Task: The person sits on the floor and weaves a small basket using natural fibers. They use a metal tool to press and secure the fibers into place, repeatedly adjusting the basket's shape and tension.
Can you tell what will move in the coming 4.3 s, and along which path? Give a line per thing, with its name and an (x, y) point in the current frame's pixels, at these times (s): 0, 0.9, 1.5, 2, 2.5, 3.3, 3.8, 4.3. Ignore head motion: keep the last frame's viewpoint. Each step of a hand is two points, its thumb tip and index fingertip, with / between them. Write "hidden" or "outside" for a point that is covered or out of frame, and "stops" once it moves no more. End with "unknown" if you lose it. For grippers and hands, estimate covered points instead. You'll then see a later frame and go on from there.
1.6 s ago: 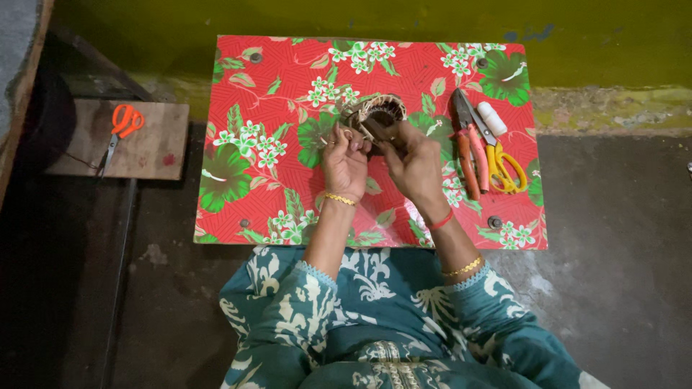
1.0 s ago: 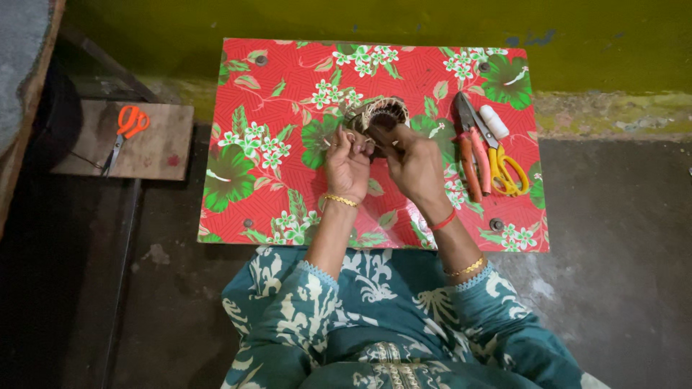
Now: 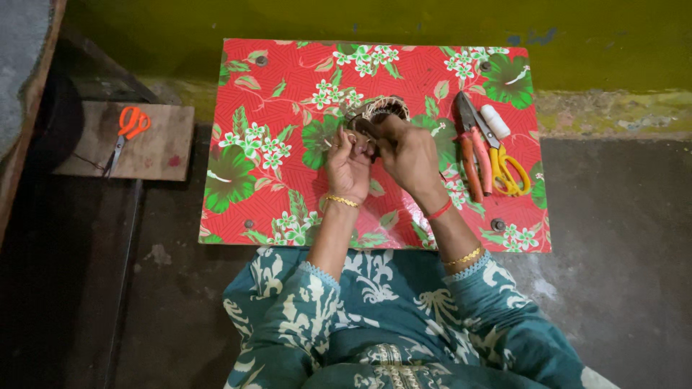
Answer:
small round woven basket (coil-wound ring): (379, 120) (380, 120) (378, 120) (381, 120) (383, 121) (398, 123) (396, 123) (401, 129)
flat metal blade tool with dark handle: (377, 134) (377, 133) (395, 135) (381, 133) (386, 134) (393, 140) (393, 137) (452, 153)
left hand: (342, 135)/(345, 134) (342, 131)/(349, 137) (341, 130)/(348, 139) (345, 133)/(348, 135) (346, 131)/(350, 140) (354, 133)/(362, 137) (356, 132)/(361, 139) (362, 130)/(365, 138)
right hand: (382, 139)/(379, 130) (383, 136)/(382, 130) (397, 144)/(398, 135) (385, 136)/(386, 131) (388, 135)/(387, 130) (398, 141)/(395, 135) (401, 139)/(399, 134) (451, 146)/(454, 130)

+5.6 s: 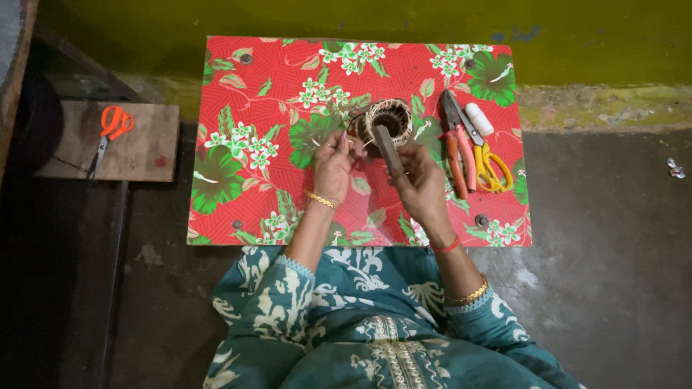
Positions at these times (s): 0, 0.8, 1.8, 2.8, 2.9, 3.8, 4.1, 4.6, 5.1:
flat metal blade tool with dark handle: (394, 162) (384, 158) (384, 154) (382, 155) (383, 153) (391, 153) (382, 147) (389, 146) (377, 146)
left hand: (345, 137)/(350, 140) (339, 145)/(342, 152) (379, 168)/(367, 156) (370, 171)/(364, 155) (369, 168)/(364, 155) (377, 161)/(365, 156) stops
right hand: (394, 168)/(399, 152) (384, 164)/(393, 159) (387, 161)/(393, 154) (388, 167)/(390, 158) (389, 166)/(389, 159) (397, 161)/(400, 158) (388, 153)/(390, 150) (394, 154)/(397, 150) (387, 151)/(386, 147)

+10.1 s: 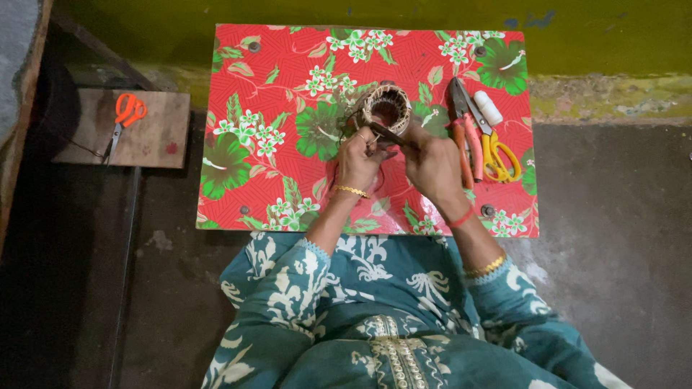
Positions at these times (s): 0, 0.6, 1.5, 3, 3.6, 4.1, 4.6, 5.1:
flat metal blade tool with dark handle: (397, 139) (389, 134) (423, 114) stops
left hand: (385, 149)/(369, 149) (381, 149)/(369, 151) (329, 119)/(326, 119) (381, 132)/(379, 120) stops
right hand: (407, 145)/(403, 138) (400, 142)/(398, 138) (431, 115)/(433, 98) (422, 122)/(426, 110) stops

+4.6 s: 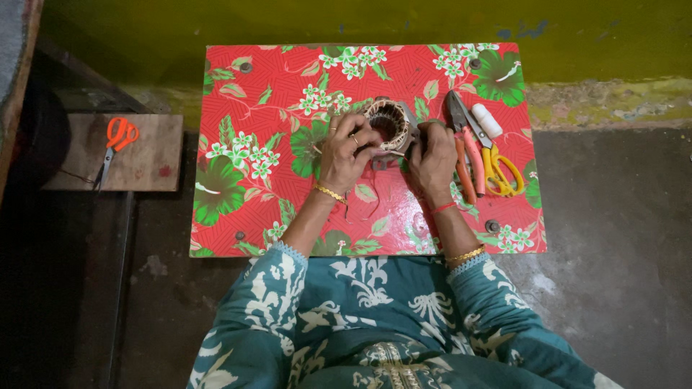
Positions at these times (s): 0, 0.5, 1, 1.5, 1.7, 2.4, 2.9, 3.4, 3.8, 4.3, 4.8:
left hand: (376, 148)/(376, 141) (376, 149)/(376, 139) (380, 150)/(374, 138) (377, 150)/(377, 143) (376, 149)/(375, 147) (378, 153)/(378, 143) (376, 149)/(376, 147) (382, 164)/(362, 104) (378, 164)/(356, 106) (383, 164)/(351, 107) (388, 167)/(350, 107)
right hand: (419, 140)/(421, 130) (418, 141)/(420, 128) (419, 141)/(421, 131) (418, 139)/(421, 128) (419, 139)/(421, 129) (419, 139)/(421, 129) (420, 138)/(422, 130) (382, 157)/(392, 153) (386, 153)/(388, 150) (390, 146)/(391, 142) (393, 154)/(395, 150)

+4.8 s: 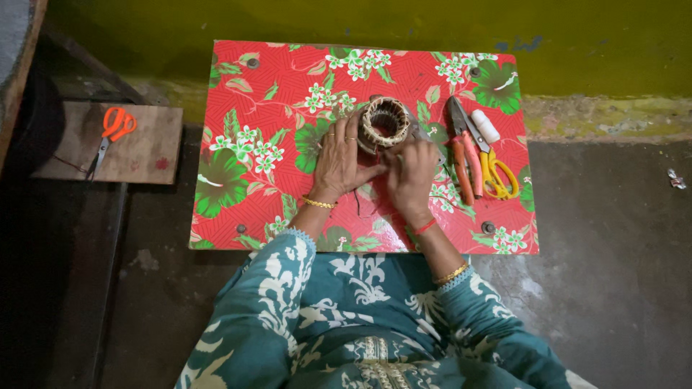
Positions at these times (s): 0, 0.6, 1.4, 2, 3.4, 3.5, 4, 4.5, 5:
left hand: (388, 170)/(354, 109) (390, 170)/(354, 110) (392, 170)/(357, 110) (389, 169)/(356, 108) (384, 161)/(357, 109) (385, 166)/(358, 108) (392, 150)/(375, 149) stops
right hand: (394, 157)/(397, 153) (390, 143)/(388, 138) (402, 122)/(400, 118) (396, 148)/(404, 150) (388, 153)/(396, 154) (395, 150)/(404, 152) (424, 128)/(436, 119) (421, 133)/(429, 126) (421, 133)/(425, 130)

